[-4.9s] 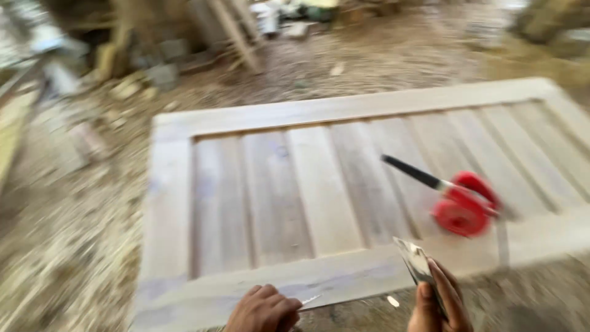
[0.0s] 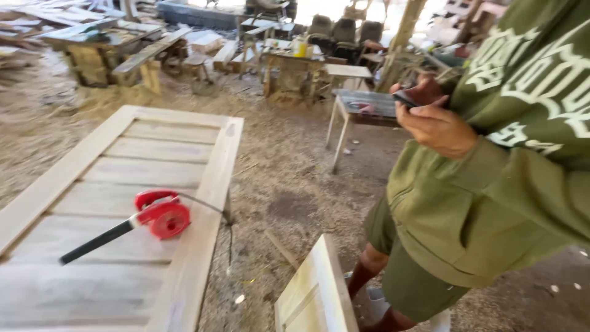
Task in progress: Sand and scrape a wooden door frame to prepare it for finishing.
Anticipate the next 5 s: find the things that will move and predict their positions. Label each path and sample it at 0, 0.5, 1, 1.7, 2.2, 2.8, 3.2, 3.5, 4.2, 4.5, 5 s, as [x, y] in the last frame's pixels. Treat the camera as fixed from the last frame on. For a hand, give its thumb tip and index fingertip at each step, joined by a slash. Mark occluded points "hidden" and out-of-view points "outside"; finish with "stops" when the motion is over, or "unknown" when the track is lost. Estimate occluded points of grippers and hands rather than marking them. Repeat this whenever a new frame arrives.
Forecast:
rust-spotted metal scraper blade: hidden hidden hidden [121, 287] [106, 282] [85, 294] [130, 249] [115, 247] [129, 231] [140, 229] [147, 226]
dark metal scraper blade: hidden hidden [244, 313] [152, 222] [114, 246] [141, 239] [149, 211] [165, 207] [167, 207] [169, 186] [153, 197]
right hand: [414, 94]/[394, 96] [448, 108]/[409, 114] outside/[254, 331] [168, 225]/[153, 225] [135, 247]/[110, 253] [145, 228]/[128, 231] [152, 200]/[135, 204] [173, 196]/[158, 196] [168, 194]/[154, 202] [177, 183]/[166, 183] [168, 205]/[158, 197]

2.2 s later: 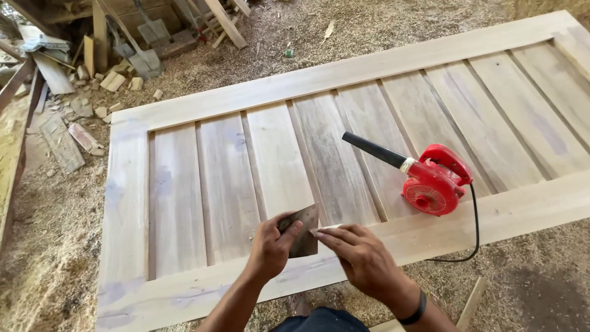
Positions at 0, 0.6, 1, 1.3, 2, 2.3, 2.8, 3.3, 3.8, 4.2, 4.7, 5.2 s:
rust-spotted metal scraper blade: [301, 231] [284, 222] [344, 224] [341, 209] [360, 219] [367, 229] [372, 241] [370, 247] [378, 269] [364, 256] [374, 245] [354, 215]
dark metal scraper blade: [328, 229] [356, 235] [396, 226] [413, 242] [416, 240] [449, 238] [409, 248] [440, 234] [428, 238] [421, 270] [423, 236] [389, 258]
left hand: [300, 224]/[300, 219] [273, 202]/[284, 195] [336, 211]/[341, 209] [328, 200]/[333, 195] [341, 208]/[348, 203] [344, 214]/[351, 212] [360, 224]/[371, 226] [356, 225]/[363, 228] [377, 240]/[385, 246] [360, 229]/[366, 235] [373, 230]/[370, 228] [350, 206]/[354, 211]
right hand: [336, 250]/[317, 232] [371, 233]/[361, 214] [413, 222]/[399, 202] [436, 243]/[426, 223] [437, 231]/[417, 216] [460, 251]/[451, 229] [407, 276]/[409, 263] [458, 241]/[457, 228] [429, 223]/[437, 210] [420, 263]/[428, 247] [427, 267]/[408, 243] [408, 274]/[389, 259]

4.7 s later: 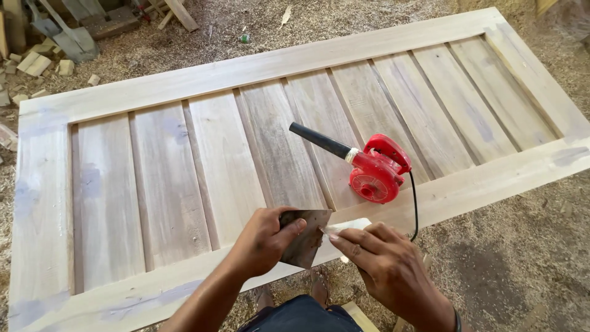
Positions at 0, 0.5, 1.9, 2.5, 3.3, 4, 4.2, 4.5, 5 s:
rust-spotted metal scraper blade: [305, 237] [288, 207] [249, 222] [264, 213] [241, 245] [236, 244] [235, 246] [249, 252] [262, 258]
dark metal scraper blade: [348, 227] [320, 249] [408, 269] [415, 269] [380, 248] [373, 257] [366, 259] stops
left hand: [303, 222]/[303, 220] [284, 198]/[290, 202] [242, 212]/[241, 219] [255, 203]/[260, 203] [232, 235]/[237, 236] [226, 233]/[232, 235] [226, 236]/[232, 238] [240, 241]/[246, 245] [255, 249]/[260, 247]
right hand: [351, 257]/[333, 235] [337, 264]/[320, 250] [425, 268]/[418, 253] [432, 269]/[424, 254] [394, 244]/[385, 229] [383, 257]/[376, 240] [379, 257]/[370, 240] stops

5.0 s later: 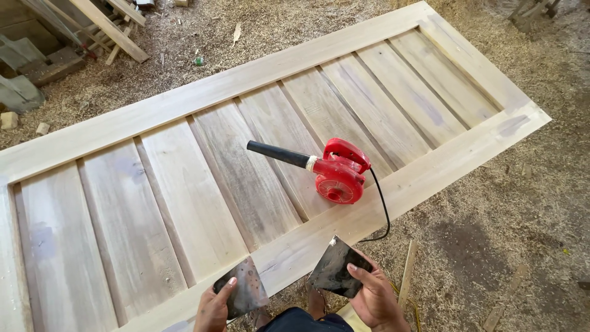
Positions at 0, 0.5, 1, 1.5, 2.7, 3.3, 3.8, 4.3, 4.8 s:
rust-spotted metal scraper blade: [242, 288] [241, 288] [238, 288] [240, 288] [242, 287] [240, 282] [218, 279] [197, 317] [196, 326]
dark metal scraper blade: [340, 267] [342, 267] [342, 267] [344, 267] [346, 266] [339, 253] [278, 266] [283, 266] [276, 259]
left hand: [231, 280]/[238, 276] [231, 279]/[236, 279] [229, 279]/[234, 278] [229, 278]/[234, 276] [233, 277]/[239, 274] [235, 273]/[236, 276] [212, 271]/[214, 271] [189, 311]/[199, 309] [185, 318]/[195, 321]
right hand: [351, 265]/[341, 248] [353, 265]/[342, 248] [355, 263]/[345, 247] [357, 264]/[346, 247] [360, 265]/[349, 247] [343, 252]/[335, 241] [292, 276]/[276, 267] [282, 287]/[272, 273] [284, 267]/[279, 255]

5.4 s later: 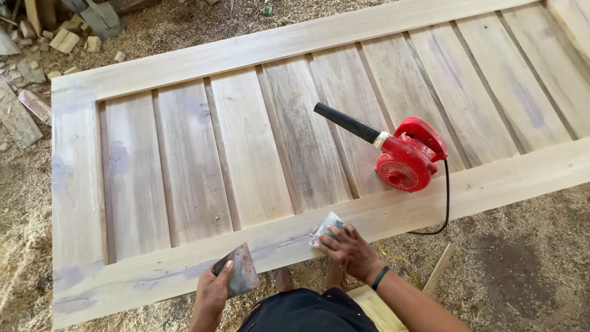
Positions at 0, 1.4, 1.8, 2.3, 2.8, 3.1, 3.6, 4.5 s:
rust-spotted metal scraper blade: [237, 270] [302, 234] [306, 237] [302, 228] [233, 212] [226, 242] [203, 261] [202, 263]
dark metal scraper blade: [329, 231] [320, 256] [365, 224] [340, 234] [390, 234] [332, 238] [326, 241] [316, 235]
left hand: [229, 263]/[236, 269] [292, 225]/[299, 223] [294, 223]/[303, 219] [295, 219]/[298, 215] [217, 207]/[220, 202] [212, 237]/[216, 232] [185, 258]/[190, 251] [183, 258]/[189, 250]
right hand: [332, 253]/[318, 242] [321, 284]/[319, 278] [374, 251]/[358, 235] [344, 271]/[326, 246] [392, 241]/[383, 222] [335, 255]/[323, 240] [320, 265]/[312, 239] [317, 252]/[319, 236]

